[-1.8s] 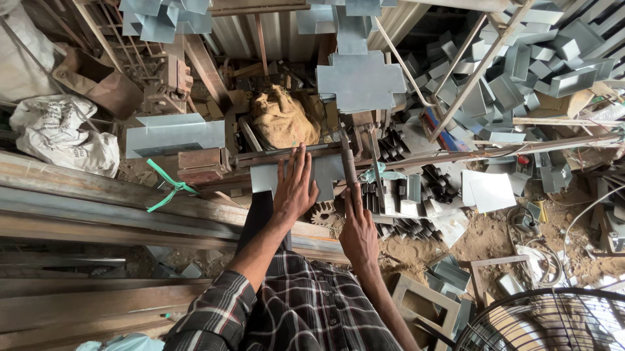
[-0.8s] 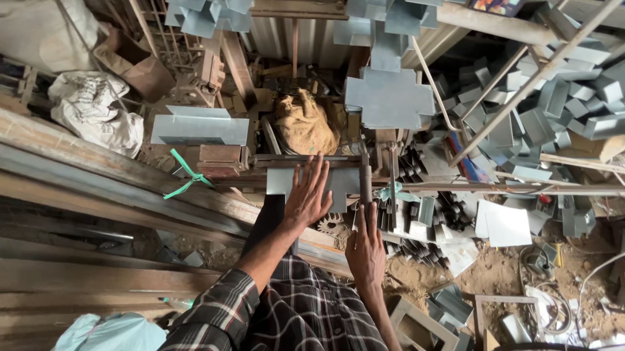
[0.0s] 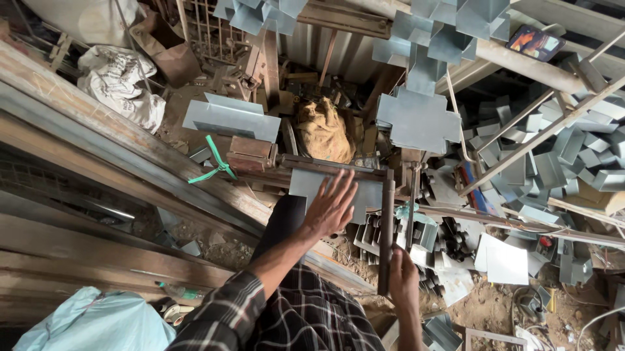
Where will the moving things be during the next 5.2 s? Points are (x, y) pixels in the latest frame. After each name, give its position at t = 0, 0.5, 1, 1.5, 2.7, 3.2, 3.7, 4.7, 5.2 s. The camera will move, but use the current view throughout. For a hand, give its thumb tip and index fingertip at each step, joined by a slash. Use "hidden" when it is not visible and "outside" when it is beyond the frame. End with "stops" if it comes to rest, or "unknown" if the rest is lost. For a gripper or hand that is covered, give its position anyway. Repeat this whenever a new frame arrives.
notched galvanized metal sheet: (335, 195) (347, 182) (351, 173) (354, 181) (376, 239) (353, 220) (351, 207) (356, 207) (357, 210)
rusty pipe lever of the bending press: (387, 236) (423, 193) (426, 135) stops
left hand: (354, 206)/(353, 181) (365, 206)/(361, 190) (374, 181)/(366, 158) (366, 188)/(366, 165) (333, 216)/(349, 192) (305, 203)/(313, 210) (309, 195)/(312, 193) stops
right hand: (399, 253)/(392, 248) (496, 231)/(452, 203) (403, 190)/(407, 178) (389, 197)/(394, 208) (407, 239)/(385, 232) (362, 239)/(361, 231) (360, 217)/(352, 215) (363, 222)/(360, 221) (365, 223)/(361, 222)

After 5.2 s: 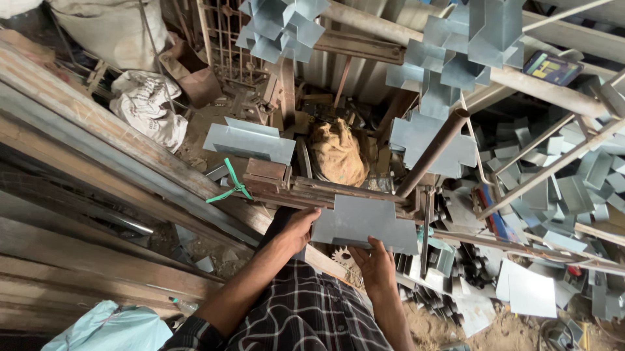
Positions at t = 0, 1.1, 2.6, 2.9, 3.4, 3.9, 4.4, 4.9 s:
notched galvanized metal sheet: (364, 224) (359, 219) (359, 213) (360, 213) (358, 212) (359, 207) stops
left hand: (319, 209)/(322, 208) (317, 204)/(321, 202) (323, 197)/(316, 195) (323, 200)/(321, 197) (338, 205)/(336, 191) (342, 215)/(348, 200) (344, 208)/(341, 208) (342, 207)/(338, 201)
right hand: (372, 237)/(368, 237) (365, 233)/(360, 236) (368, 219)/(364, 220) (369, 217)/(363, 220) (402, 228)/(419, 218) (366, 235)/(377, 205) (380, 225)/(374, 207) (373, 232)/(373, 208)

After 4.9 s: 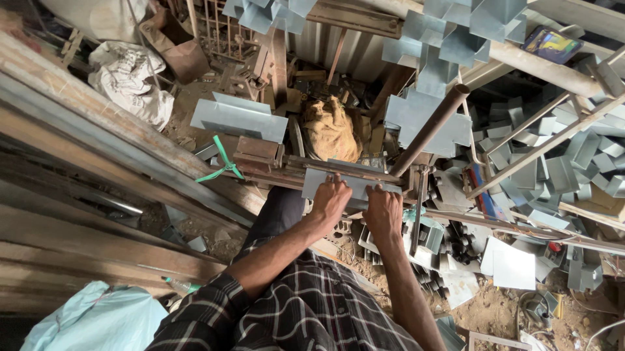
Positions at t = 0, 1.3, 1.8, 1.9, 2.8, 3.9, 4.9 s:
notched galvanized metal sheet: (353, 188) (352, 190) (351, 188) (351, 187) (351, 187) (342, 186) (339, 190)
left hand: (337, 189)/(333, 183) (338, 195)/(339, 198) (339, 193)/(340, 193) (336, 189)/(337, 192) (336, 188)/(334, 182) (324, 186)/(329, 176) (328, 196)/(327, 193)
right hand: (368, 213)/(368, 189) (373, 209)/(368, 191) (368, 206)/(364, 188) (369, 207)/(366, 187) (369, 205)/(366, 188) (363, 198)/(359, 185) (348, 226)/(360, 209)

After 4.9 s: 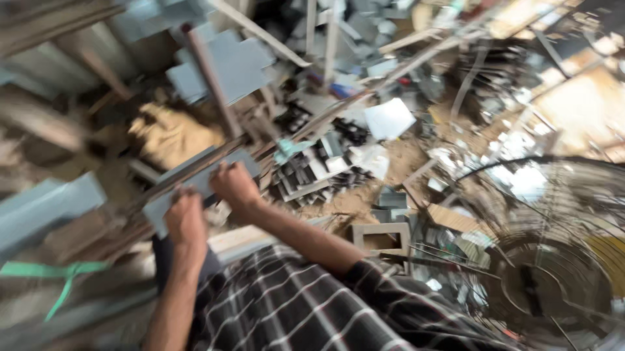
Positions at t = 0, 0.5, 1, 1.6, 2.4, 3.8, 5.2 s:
notched galvanized metal sheet: (202, 188) (207, 179) (212, 178) (211, 177) (213, 176) (213, 176) (206, 178)
left hand: (198, 202)/(196, 199) (197, 194)/(190, 180) (201, 189)/(197, 184) (198, 189)/(193, 180) (201, 186)/(199, 186) (200, 185)/(196, 183) (201, 195)/(193, 179)
right hand: (238, 209)/(234, 187) (233, 179)/(219, 166) (237, 171)/(228, 165) (235, 172)/(225, 161) (238, 174)/(226, 162) (236, 175)/(223, 160) (238, 189)/(210, 157)

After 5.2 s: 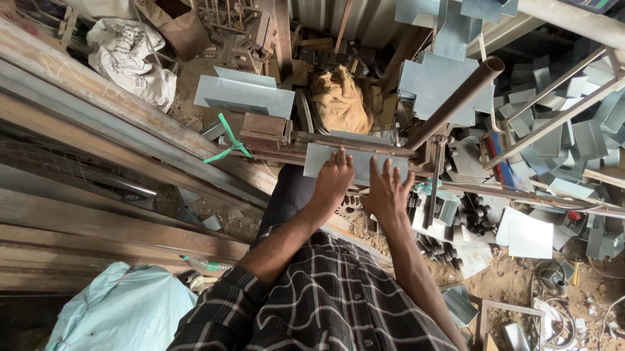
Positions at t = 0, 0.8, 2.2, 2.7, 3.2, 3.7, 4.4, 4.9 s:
rusty pipe lever of the bending press: (455, 103) (458, 127) (449, 155) (422, 187) (407, 212) (406, 201) stops
left hand: (338, 171)/(344, 155) (338, 166)/(346, 154) (348, 190)/(357, 125) (347, 187)/(352, 126) (353, 187)/(351, 136) (354, 186)/(352, 134) (375, 184)/(353, 133) (369, 184)/(357, 135)
right hand: (374, 193)/(377, 153) (462, 117)/(464, 96) (416, 163)/(432, 147) (422, 204)/(424, 179) (396, 238)/(415, 213) (396, 224)/(414, 202) stops

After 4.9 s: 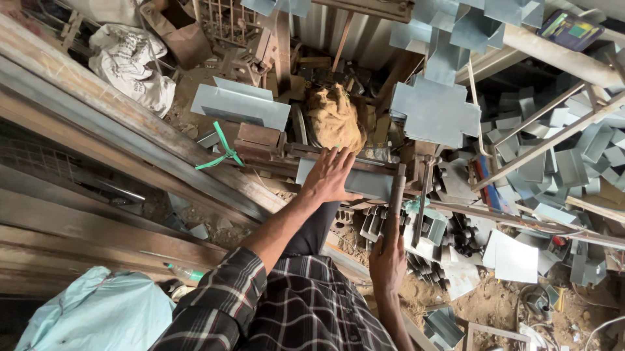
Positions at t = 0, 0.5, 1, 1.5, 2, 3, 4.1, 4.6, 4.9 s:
notched galvanized metal sheet: (347, 179) (344, 182) (343, 181) (343, 177) (344, 179) (345, 180) (343, 182) (342, 181) (343, 194)
rusty pipe lever of the bending press: (394, 216) (394, 218) (394, 216) (394, 211) (394, 213) (396, 214) (394, 230) (394, 230) (391, 209)
left hand: (360, 199)/(350, 150) (372, 195)/(352, 145) (363, 174)/(351, 155) (361, 167)/(354, 151) (357, 171)/(350, 153) (363, 171)/(354, 149) (365, 174)/(356, 148) (363, 170)/(353, 143) (368, 162)/(371, 125)
right hand: (384, 238)/(401, 215) (383, 240)/(401, 218) (384, 243)/(404, 216) (383, 237)/(402, 212) (384, 242)/(402, 213) (386, 243)/(405, 217) (240, 282)/(199, 274) outside/(169, 341) (383, 210)/(384, 189)

